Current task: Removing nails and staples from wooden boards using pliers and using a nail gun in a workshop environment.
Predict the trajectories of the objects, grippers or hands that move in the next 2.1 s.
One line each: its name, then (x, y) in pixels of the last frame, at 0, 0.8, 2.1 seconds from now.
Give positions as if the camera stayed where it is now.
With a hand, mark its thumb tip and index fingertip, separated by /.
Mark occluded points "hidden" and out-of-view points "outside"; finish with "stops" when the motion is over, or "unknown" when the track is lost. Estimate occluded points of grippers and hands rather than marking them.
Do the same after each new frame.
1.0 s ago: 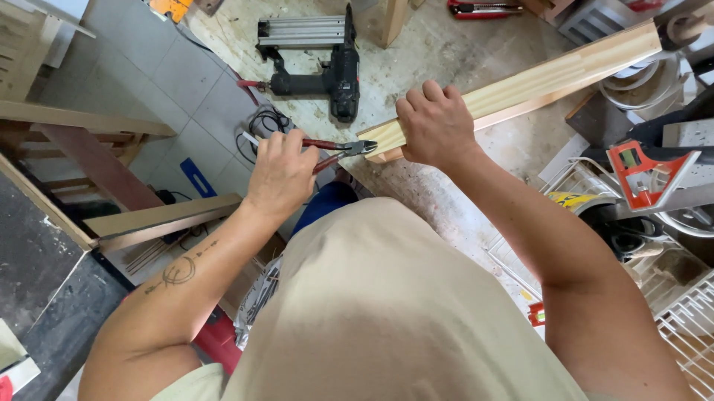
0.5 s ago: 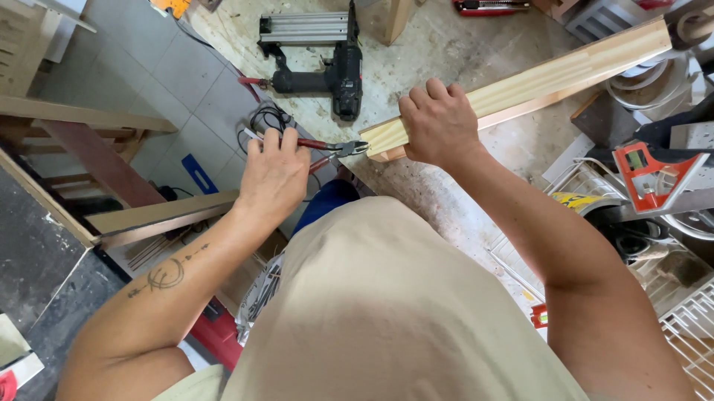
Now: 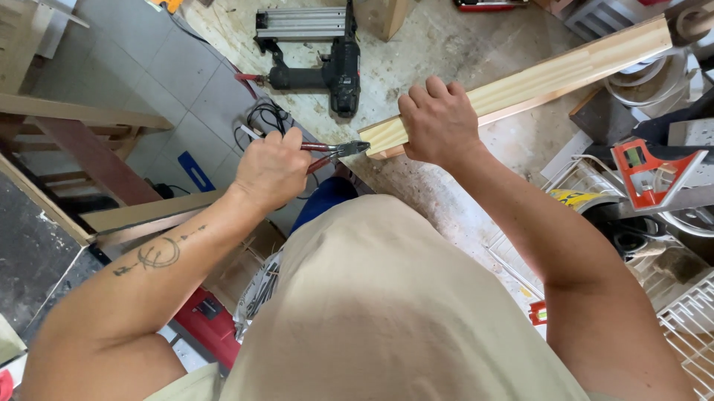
left hand: (301, 165)/(292, 174) (315, 178)/(296, 182) (322, 174)/(306, 176)

